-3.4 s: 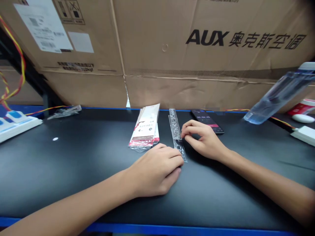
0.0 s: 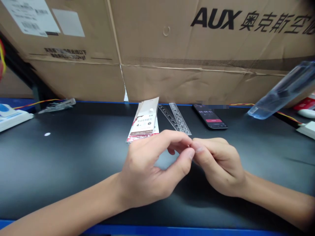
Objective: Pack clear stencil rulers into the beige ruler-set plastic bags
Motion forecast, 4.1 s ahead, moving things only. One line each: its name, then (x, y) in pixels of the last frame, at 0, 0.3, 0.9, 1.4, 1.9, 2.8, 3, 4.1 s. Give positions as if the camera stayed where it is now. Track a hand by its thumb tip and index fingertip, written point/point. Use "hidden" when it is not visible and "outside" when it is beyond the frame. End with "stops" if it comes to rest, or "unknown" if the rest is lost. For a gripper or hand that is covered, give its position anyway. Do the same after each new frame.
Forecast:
clear stencil ruler: (170, 120) (170, 120) (170, 120) (170, 120) (170, 120) (170, 117) (174, 117) (186, 119)
left hand: (189, 152)/(196, 148) (191, 154)/(196, 147) (186, 150)/(189, 149) (187, 153)/(189, 149) (185, 150)/(187, 150) (160, 129)/(148, 116) (161, 128)/(152, 114) unknown
right hand: (194, 148)/(210, 167) (194, 150)/(208, 169) (190, 148)/(203, 167) (189, 147)/(201, 167) (185, 147)/(197, 166) (183, 137)/(176, 131) (181, 134)/(179, 131) (187, 135)/(188, 134)

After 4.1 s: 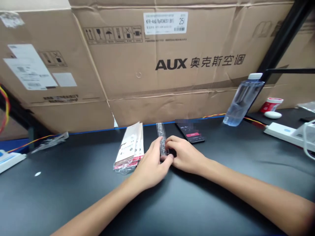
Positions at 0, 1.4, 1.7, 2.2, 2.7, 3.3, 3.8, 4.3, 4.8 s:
clear stencil ruler: (162, 140) (157, 139) (155, 135) (157, 140) (157, 140) (156, 137) (152, 139) (152, 137) (151, 152)
right hand: (165, 155)/(166, 153) (163, 157)/(161, 155) (159, 156)/(155, 154) (194, 213)/(172, 174) (182, 195)/(166, 168) (156, 149)/(154, 145) (161, 147)/(160, 147) (163, 142)/(163, 135) (157, 155)/(156, 152)

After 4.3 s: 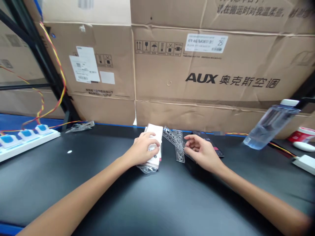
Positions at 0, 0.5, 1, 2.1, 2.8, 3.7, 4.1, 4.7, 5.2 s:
clear stencil ruler: (174, 141) (175, 154) (176, 153) (174, 155) (176, 159) (168, 139) (164, 135) (162, 135) (171, 135)
beige ruler-set bag with brown stripe: (152, 146) (152, 147) (153, 147) (151, 145) (158, 151) (163, 150) (161, 148) (161, 147) (168, 151)
left hand: (158, 148)/(159, 150) (162, 154)/(165, 148) (160, 149)/(159, 145) (156, 149)/(153, 143) (163, 152)/(163, 144) (160, 138)/(157, 133) (157, 137)/(157, 134) (154, 136)/(155, 132) (163, 138)/(163, 134)
right hand: (185, 147)/(185, 142) (180, 158)/(178, 156) (181, 158)/(178, 153) (179, 158)/(176, 152) (177, 156)/(178, 154) (177, 157)/(177, 154) (177, 163)/(175, 157) (175, 169)/(173, 165) (181, 155)/(177, 147)

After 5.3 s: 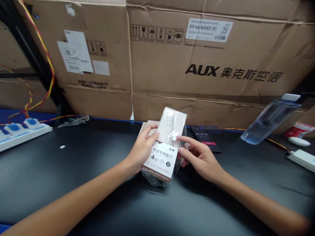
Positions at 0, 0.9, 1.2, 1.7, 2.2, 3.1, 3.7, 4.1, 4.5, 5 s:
clear stencil ruler: (169, 128) (174, 135) (178, 131) (155, 127) (166, 133) (164, 139) (166, 142) (165, 141) (149, 126) (123, 132)
beige ruler-set bag with brown stripe: (165, 145) (169, 154) (172, 147) (160, 136) (168, 147) (168, 156) (168, 162) (167, 158) (149, 133) (123, 137)
left hand: (162, 133)/(163, 129) (173, 143)/(173, 134) (174, 149)/(172, 131) (164, 140)/(163, 129) (174, 150)/(174, 141) (180, 154)/(179, 146) (182, 160)/(180, 154) (179, 156)/(177, 150) (153, 136)/(152, 129) (125, 136)/(123, 133)
right hand: (180, 150)/(175, 140) (180, 156)/(170, 148) (180, 155)/(171, 138) (186, 144)/(183, 131) (181, 147)/(183, 143) (178, 156)/(174, 152) (178, 159)/(171, 155) (177, 158)/(172, 156) (182, 146)/(179, 141) (181, 151)/(178, 147)

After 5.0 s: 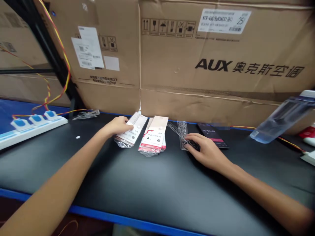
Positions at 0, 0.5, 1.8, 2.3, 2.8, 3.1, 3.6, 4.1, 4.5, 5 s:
clear stencil ruler: (178, 132) (181, 133) (190, 142) (188, 146) (188, 153) (188, 159) (190, 151) (189, 153) (190, 154) (186, 145)
beige ruler-set bag with red stripe: (154, 134) (154, 134) (171, 134) (170, 142) (166, 139) (164, 139) (161, 136) (158, 134) (160, 135) (169, 141)
left hand: (133, 129)/(131, 127) (145, 127)/(141, 125) (168, 149)/(170, 151) (172, 155)/(166, 142) (170, 148)/(163, 138) (167, 143)/(162, 136) (165, 137)/(160, 136) (162, 136)/(157, 133) (162, 136)/(157, 133) (171, 143)/(166, 138)
right hand: (188, 145)/(184, 141) (190, 145)/(188, 138) (188, 146)/(184, 139) (185, 155)/(180, 140) (183, 177)/(187, 159) (186, 188)/(187, 163) (191, 175)/(188, 155) (192, 181)/(187, 156) (189, 182)/(185, 158) (181, 163)/(182, 146)

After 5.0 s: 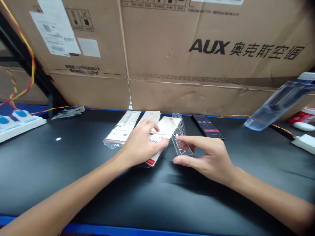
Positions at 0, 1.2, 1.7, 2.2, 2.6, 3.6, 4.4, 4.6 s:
clear stencil ruler: (181, 141) (173, 139) (173, 138) (171, 141) (170, 148) (168, 157) (164, 158) hidden
beige ruler-set bag with red stripe: (161, 138) (160, 139) (159, 140) (159, 143) (158, 145) (160, 146) (164, 147) (164, 147)
right hand: (176, 162)/(177, 142) (182, 146)/(172, 135) (182, 146)/(172, 133) (180, 152)/(170, 138) (177, 157)/(169, 143) (176, 164)/(168, 149) (174, 160)/(171, 152) (174, 158)/(177, 154)

